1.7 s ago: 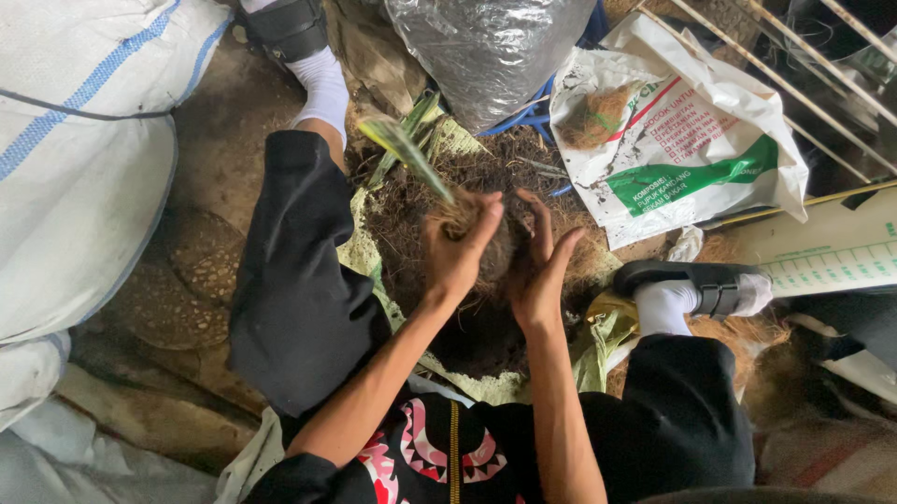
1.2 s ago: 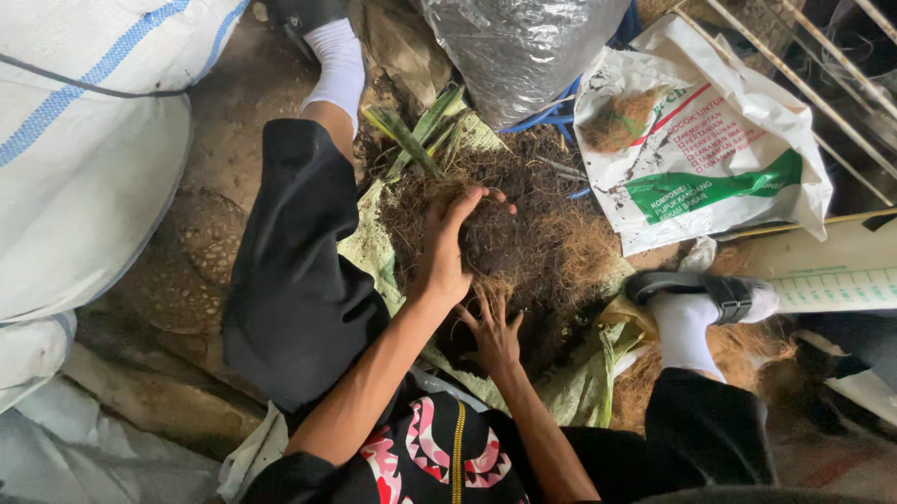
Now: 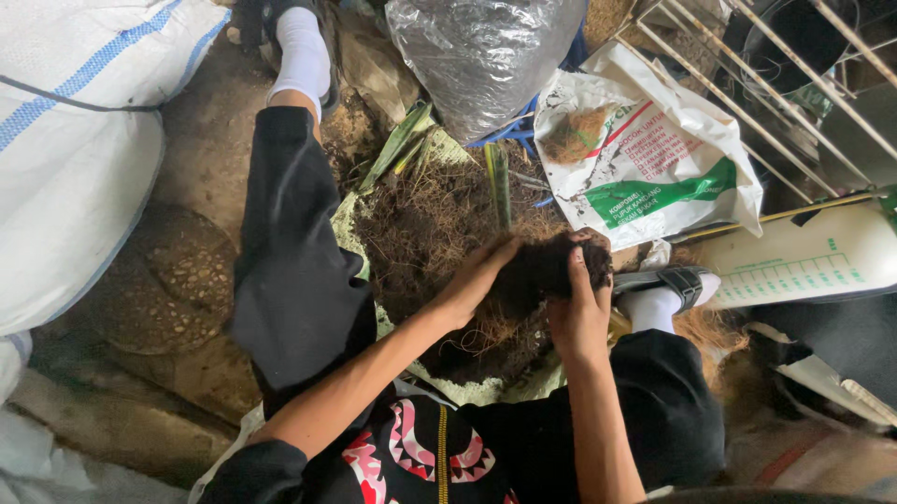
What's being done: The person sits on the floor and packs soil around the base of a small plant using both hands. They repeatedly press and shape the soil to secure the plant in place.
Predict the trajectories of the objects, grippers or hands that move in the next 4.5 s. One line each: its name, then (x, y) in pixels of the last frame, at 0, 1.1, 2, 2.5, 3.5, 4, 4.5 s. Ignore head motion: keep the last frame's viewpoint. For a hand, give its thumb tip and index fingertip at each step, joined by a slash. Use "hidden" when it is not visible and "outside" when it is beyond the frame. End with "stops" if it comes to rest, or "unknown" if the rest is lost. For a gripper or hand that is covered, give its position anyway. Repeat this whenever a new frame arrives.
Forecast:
small snake plant with soil and fiber root ball: (519, 273) (475, 231) (514, 257) (546, 285) (494, 244) (436, 251) (449, 247)
left hand: (513, 244)/(521, 235) (461, 198)/(473, 195) (556, 265)/(538, 260) (586, 322)/(562, 275) (519, 252)/(508, 242) (451, 235)/(445, 229) (466, 234)/(462, 230)
right hand: (580, 253)/(581, 236) (496, 273)/(504, 236) (562, 258)/(509, 242) (587, 266)/(538, 245) (560, 261)/(531, 223) (421, 287)/(443, 246) (437, 287)/(450, 260)

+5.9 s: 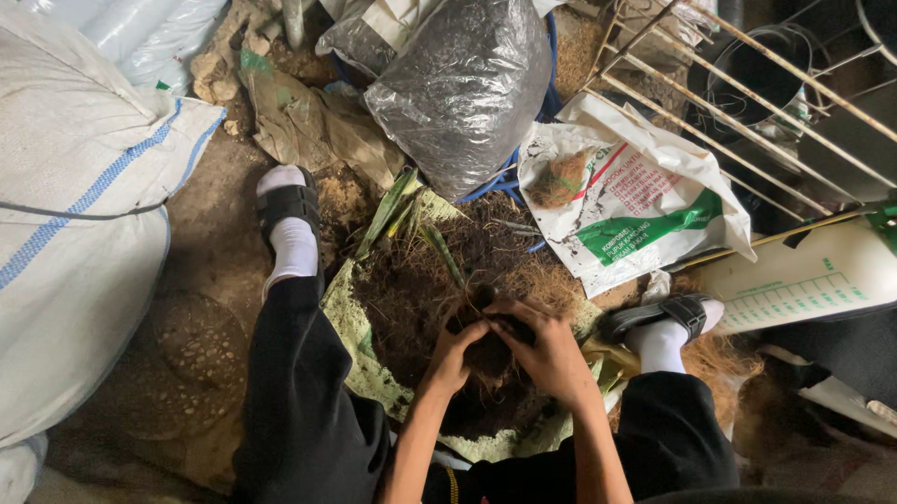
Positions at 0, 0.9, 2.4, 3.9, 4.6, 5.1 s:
small snake plant with soil and fiber root ball: (481, 325) (483, 329) (482, 336) (444, 307) (450, 306) (441, 308)
left hand: (481, 325)/(483, 305) (490, 328)/(491, 310) (513, 343)/(500, 323) (451, 299)/(429, 282) (423, 287)/(449, 279) (421, 288)/(443, 283)
right hand: (499, 329)/(494, 308) (481, 355)/(490, 343) (527, 321)/(478, 309) (465, 319)/(500, 280) (475, 329)/(487, 307) (524, 331)/(540, 325)

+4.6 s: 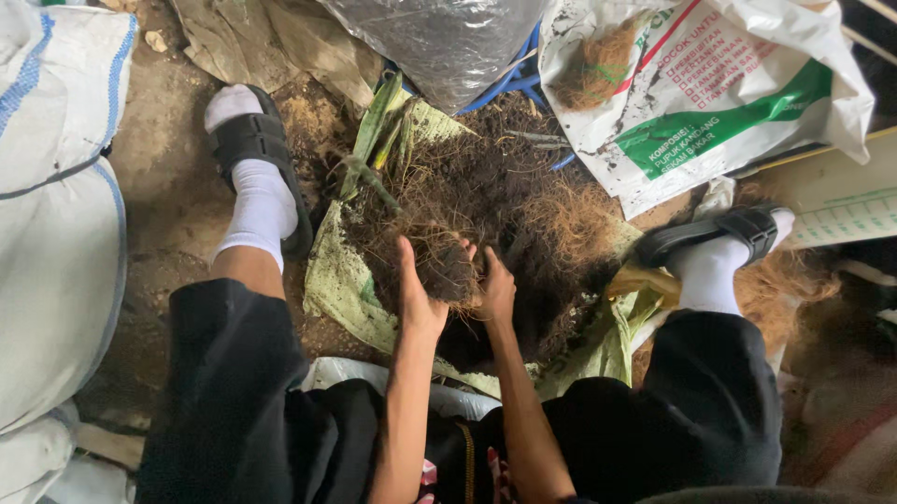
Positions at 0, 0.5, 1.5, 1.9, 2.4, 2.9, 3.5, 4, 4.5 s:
small snake plant with soil and fiber root ball: (436, 259) (424, 265) (430, 276) (429, 277) (445, 283) (485, 289) (480, 299) (481, 285) (490, 288)
left hand: (400, 240)/(434, 225) (396, 244)/(426, 233) (412, 268)/(406, 248) (413, 268)/(407, 253) (458, 280)/(444, 252) (484, 272)/(492, 261) (497, 300)/(492, 274) (473, 276)/(481, 263) (466, 273)/(476, 259)
right hand: (474, 270)/(488, 244) (528, 276)/(547, 264) (506, 285)/(497, 269) (548, 289)/(570, 269) (459, 316)/(463, 296) (519, 305)/(539, 271) (515, 329)/(519, 297) (468, 339)/(487, 313) (547, 310)/(553, 286)

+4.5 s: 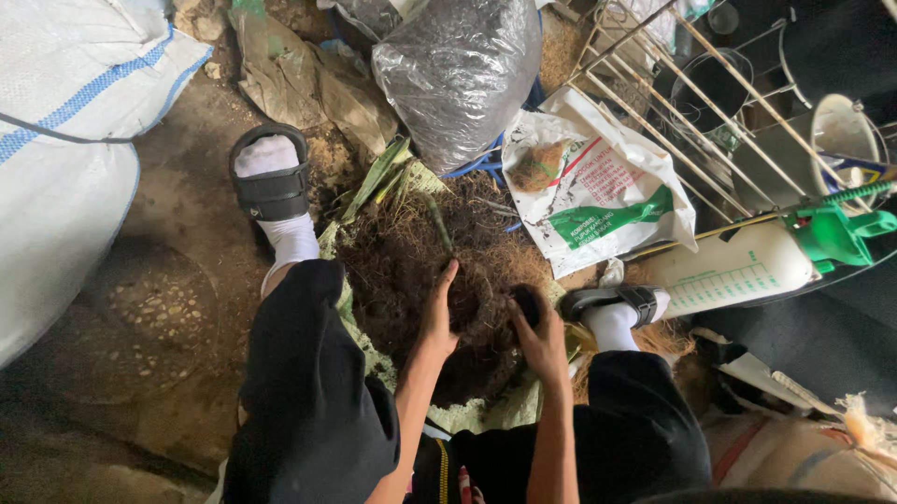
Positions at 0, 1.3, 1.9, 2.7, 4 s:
small snake plant with soil and fiber root ball: (467, 291) (451, 295) (459, 298) (418, 292) (478, 329)
left hand: (454, 271)/(452, 271) (476, 280)/(453, 260) (483, 290)/(469, 289) (437, 285)/(403, 272) (475, 299)/(470, 287)
right hand: (513, 308)/(517, 292) (482, 295)/(459, 287) (483, 298)/(456, 300) (450, 303)/(482, 285) (495, 326)/(492, 300)

